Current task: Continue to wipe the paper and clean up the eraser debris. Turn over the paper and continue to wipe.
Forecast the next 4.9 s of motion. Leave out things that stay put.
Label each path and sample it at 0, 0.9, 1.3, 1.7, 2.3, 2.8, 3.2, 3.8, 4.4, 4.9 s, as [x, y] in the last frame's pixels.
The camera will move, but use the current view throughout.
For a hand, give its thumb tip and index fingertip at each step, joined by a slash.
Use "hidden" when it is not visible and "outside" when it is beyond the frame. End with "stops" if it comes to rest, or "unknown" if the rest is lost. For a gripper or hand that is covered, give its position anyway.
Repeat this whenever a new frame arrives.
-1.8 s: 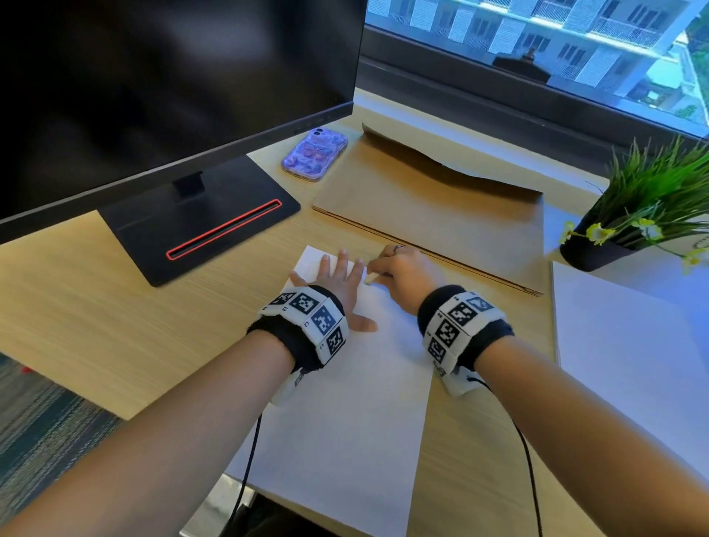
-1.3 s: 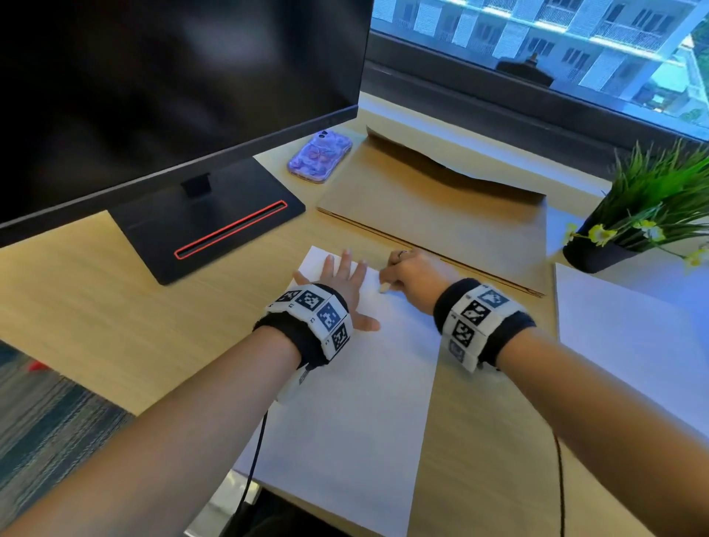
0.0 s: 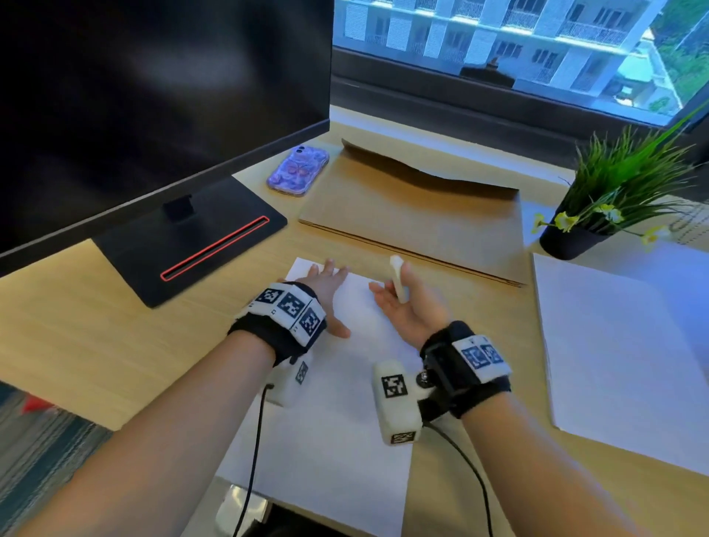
white eraser: [399, 277] [446, 285] [497, 307] [498, 307] [487, 297] [454, 245] [446, 288] [449, 311] [406, 328] [403, 307]
white sheet of paper: [332, 387] [332, 387] [332, 387] [332, 387] [335, 380] [346, 312] [328, 293] [316, 331] [310, 335] [310, 335]
left hand: [345, 337]/[342, 267] [348, 336]/[340, 266] [348, 336]/[346, 270] [317, 300]/[288, 264] [312, 313]/[292, 277] [368, 224]/[356, 216] [381, 245]/[394, 177] [398, 346]/[397, 293] [402, 358]/[398, 287] [401, 357]/[397, 284]
right hand: [399, 265]/[386, 272] [452, 281]/[439, 283] [478, 310]/[492, 294] [482, 308]/[483, 303] [461, 293]/[465, 301] [419, 250]/[415, 258] [409, 292]/[404, 301] [418, 309]/[426, 326] [402, 324]/[397, 320] [404, 305]/[397, 298]

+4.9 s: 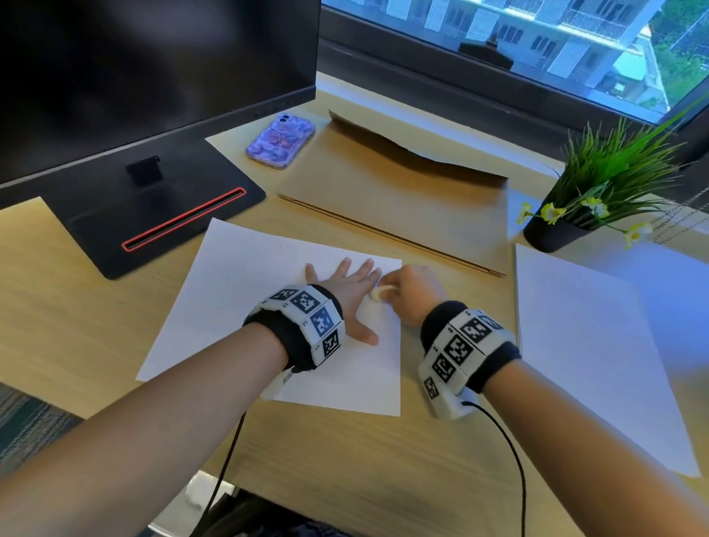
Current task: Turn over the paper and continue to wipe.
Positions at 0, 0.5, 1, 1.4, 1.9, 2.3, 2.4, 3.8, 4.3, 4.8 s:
white eraser: [382, 291] [380, 313] [382, 313] [381, 310] [381, 287] [382, 289] [385, 275] [391, 312] [385, 310] [383, 289]
right hand: [383, 289]/[376, 282] [373, 308]/[370, 309] [377, 306]/[374, 305] [376, 304]/[375, 308] [379, 281]/[378, 277] [382, 283]/[378, 278] [385, 270]/[382, 263] [389, 306]/[385, 312] [381, 306]/[377, 301] [377, 285]/[375, 280]

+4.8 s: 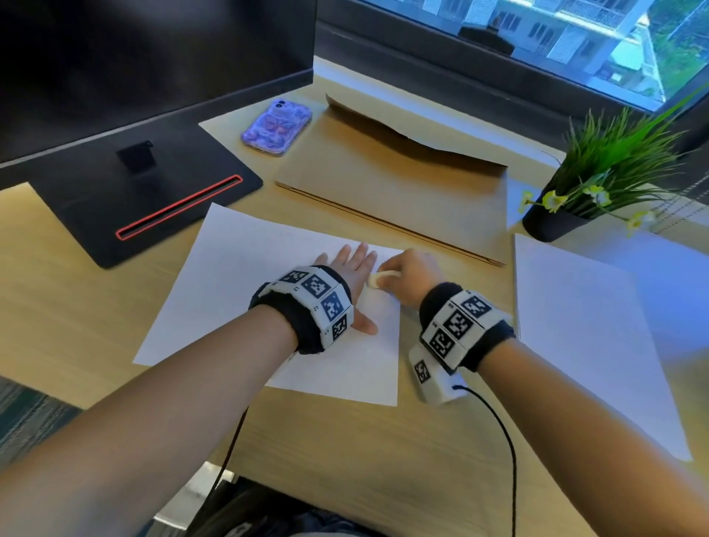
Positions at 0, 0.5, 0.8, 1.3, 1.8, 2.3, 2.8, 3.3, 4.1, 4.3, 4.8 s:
white eraser: [382, 278] [382, 261] [381, 244] [381, 246] [377, 245] [380, 258] [388, 257] [382, 252] [390, 243] [395, 267] [392, 250]
left hand: [373, 330]/[372, 249] [374, 305]/[373, 249] [371, 308]/[363, 239] [369, 311]/[365, 239] [370, 311]/[363, 240] [369, 313]/[364, 240] [369, 314]/[364, 242] stops
right hand: [376, 274]/[374, 269] [378, 255]/[381, 251] [381, 241]/[380, 236] [382, 240]/[378, 238] [385, 243]/[376, 239] [384, 256]/[378, 254] [394, 251]/[384, 255] [389, 249]/[376, 249] [402, 246]/[390, 237] [404, 269]/[394, 257] [398, 251]/[386, 251]

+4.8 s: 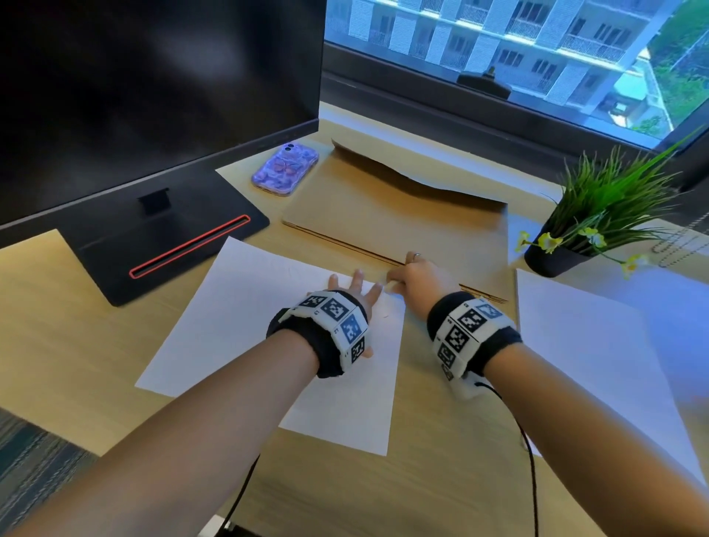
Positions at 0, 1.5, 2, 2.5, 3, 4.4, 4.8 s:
white eraser: [393, 287] [393, 302] [389, 327] [423, 311] [439, 297] [364, 320] [363, 312]
left hand: [366, 354]/[376, 283] [382, 352]/[382, 284] [382, 353]/[381, 284] [348, 308]/[357, 257] [327, 327]/[343, 275] [352, 352]/[355, 281] [351, 351]/[356, 278]
right hand: [399, 288]/[388, 287] [395, 303]/[387, 298] [390, 323]/[384, 313] [422, 295]/[410, 304] [444, 285]/[429, 287] [359, 315]/[357, 307] [360, 308]/[359, 305]

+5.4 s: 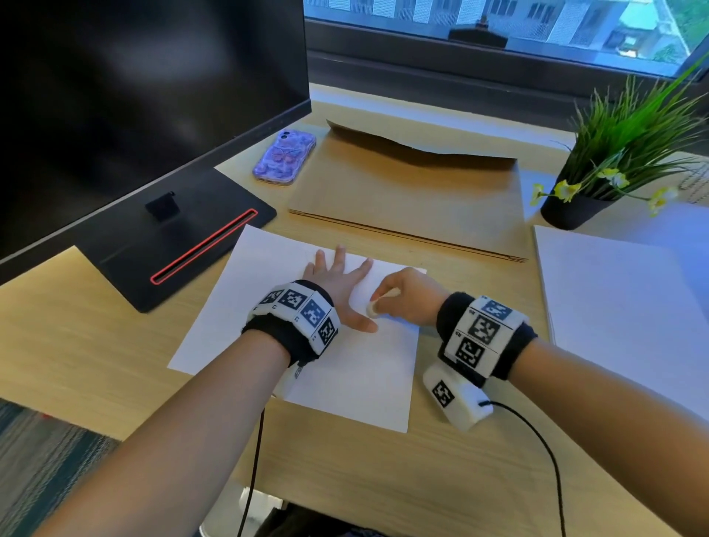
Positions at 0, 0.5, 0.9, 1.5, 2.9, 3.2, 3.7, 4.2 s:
white eraser: [377, 306] [383, 286] [389, 285] [388, 316] [381, 301] [382, 257] [388, 287] [386, 269]
right hand: [372, 301]/[370, 301] [381, 277]/[381, 280] [390, 275]/[387, 277] [387, 305]/[390, 313] [379, 291]/[385, 302] [386, 249]/[385, 260] [390, 274]/[391, 285] [389, 254]/[388, 261]

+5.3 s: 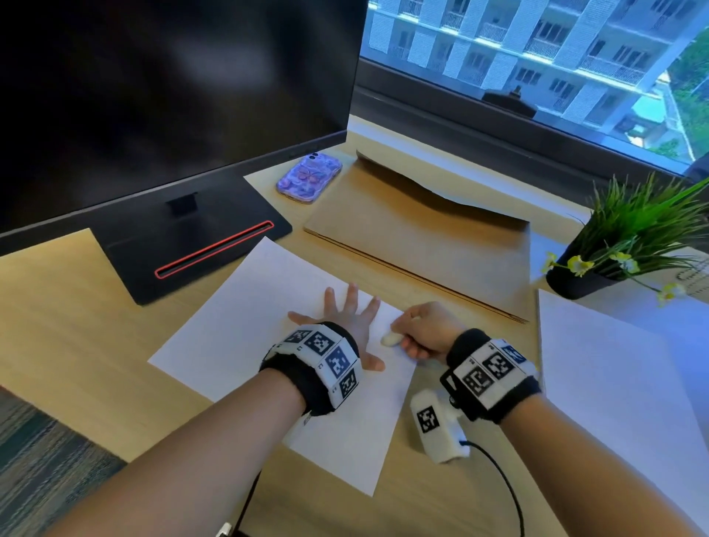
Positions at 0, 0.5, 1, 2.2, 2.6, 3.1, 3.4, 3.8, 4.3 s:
white eraser: [392, 338] [401, 338] [392, 356] [395, 321] [380, 346] [390, 341] [393, 340] [407, 297] [360, 332]
left hand: [381, 367]/[377, 298] [381, 370]/[376, 297] [381, 373]/[379, 298] [382, 376]/[377, 299] [385, 377]/[375, 298] [382, 376]/[375, 298] [383, 376]/[374, 297] [384, 372]/[373, 299] [307, 359]/[334, 285]
right hand: [393, 324]/[391, 334] [401, 327]/[402, 335] [392, 344]/[395, 353] [400, 313]/[397, 326] [384, 328]/[384, 344] [393, 329]/[395, 340] [397, 327]/[399, 338] [416, 290]/[411, 295] [356, 310]/[344, 321]

